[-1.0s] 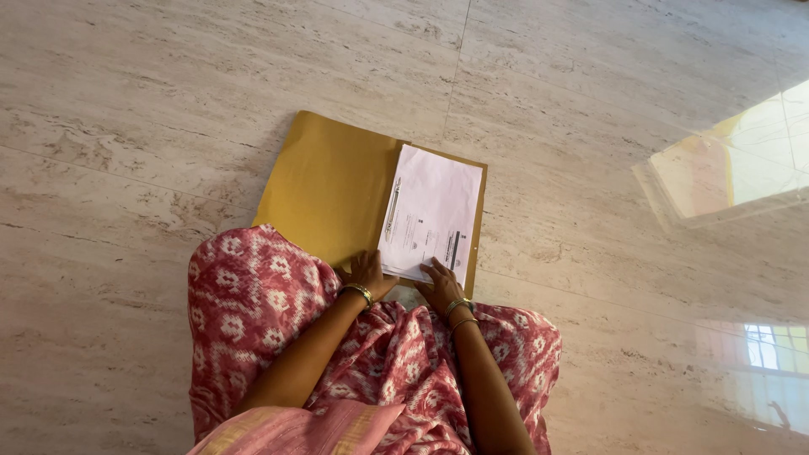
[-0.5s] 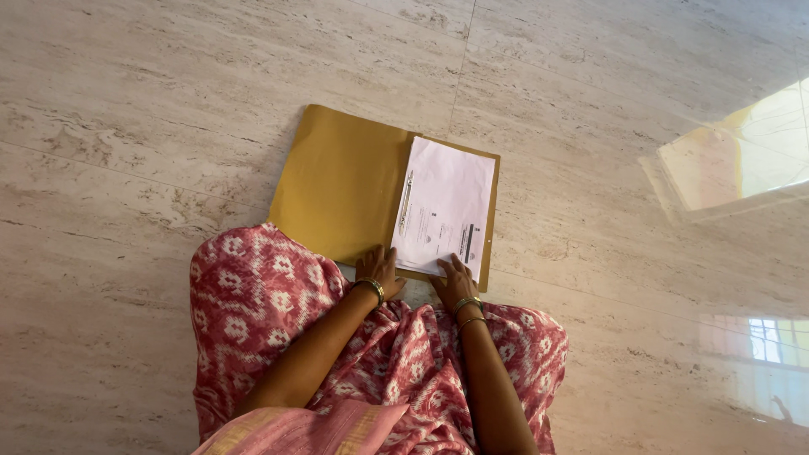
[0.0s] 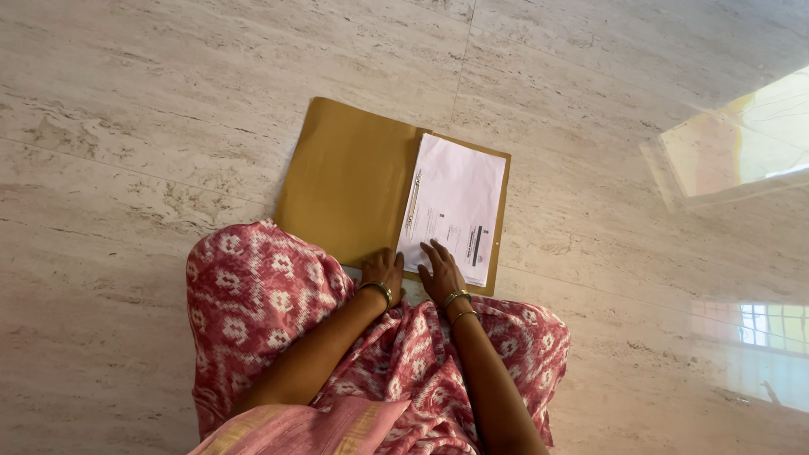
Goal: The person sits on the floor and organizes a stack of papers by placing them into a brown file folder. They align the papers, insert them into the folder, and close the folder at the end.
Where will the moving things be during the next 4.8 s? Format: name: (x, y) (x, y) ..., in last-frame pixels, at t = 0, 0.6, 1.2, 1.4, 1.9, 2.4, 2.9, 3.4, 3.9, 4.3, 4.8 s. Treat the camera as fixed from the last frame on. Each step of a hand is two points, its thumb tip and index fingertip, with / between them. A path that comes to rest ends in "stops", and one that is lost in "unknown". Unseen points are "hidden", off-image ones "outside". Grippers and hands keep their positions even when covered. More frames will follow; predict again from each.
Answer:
left hand: (403, 292)/(397, 253) (398, 282)/(399, 261) (404, 288)/(400, 261) (404, 287)/(400, 262) (407, 286)/(401, 259) (401, 282)/(401, 260) (401, 276)/(399, 256) (402, 245)/(403, 225) (411, 237)/(413, 227) (415, 231)/(415, 219) (419, 227)/(418, 216)
right hand: (419, 266)/(423, 242) (408, 257)/(412, 231) (413, 233)/(423, 219) (411, 233)/(430, 193) (410, 233)/(423, 195) (417, 239)/(417, 218) (423, 252)/(424, 224) (410, 265)/(420, 233) (413, 266)/(417, 234) (412, 265)/(423, 230) (413, 267)/(416, 234)

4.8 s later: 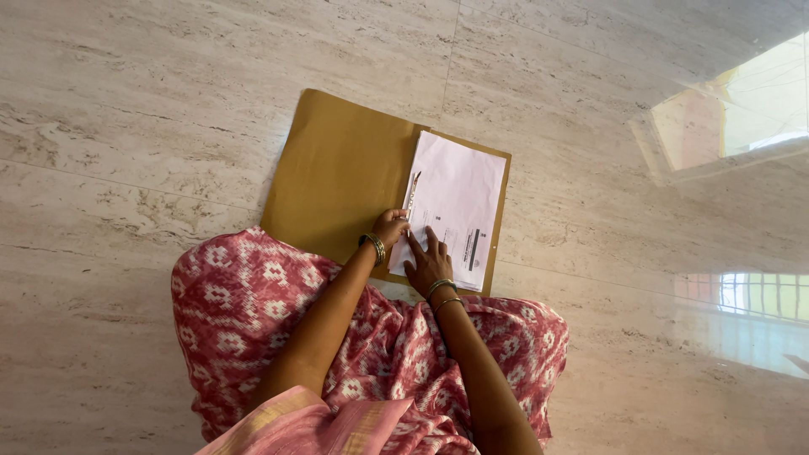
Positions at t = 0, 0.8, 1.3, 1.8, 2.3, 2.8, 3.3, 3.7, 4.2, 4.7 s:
brown file folder: (386, 192) (386, 192) (386, 192) (386, 192) (386, 192) (386, 192) (377, 193) (370, 190) (366, 194) (361, 193)
stack of white printed papers: (449, 210) (449, 210) (449, 210) (449, 210) (449, 210) (449, 210) (438, 206) (431, 198) (428, 203) (422, 204)
metal fastener strip: (411, 201) (414, 200) (413, 199) (410, 199) (416, 184) (361, 195) (344, 211) stops
left hand: (411, 222)/(409, 209) (415, 212)/(410, 219) (412, 212)/(401, 212) (411, 211)/(404, 208) (415, 199)/(409, 197) (360, 209)/(349, 197) (349, 230)/(326, 196) (338, 225)/(313, 193) (384, 240)/(356, 213) (388, 250)/(361, 224)
right hand: (407, 265)/(410, 231) (409, 265)/(412, 230) (405, 268)/(411, 233) (405, 267)/(409, 232) (404, 268)/(408, 232) (403, 267)/(407, 233) (451, 259)/(496, 239) (447, 261)/(480, 232) (452, 262)/(481, 241) (452, 265)/(467, 246)

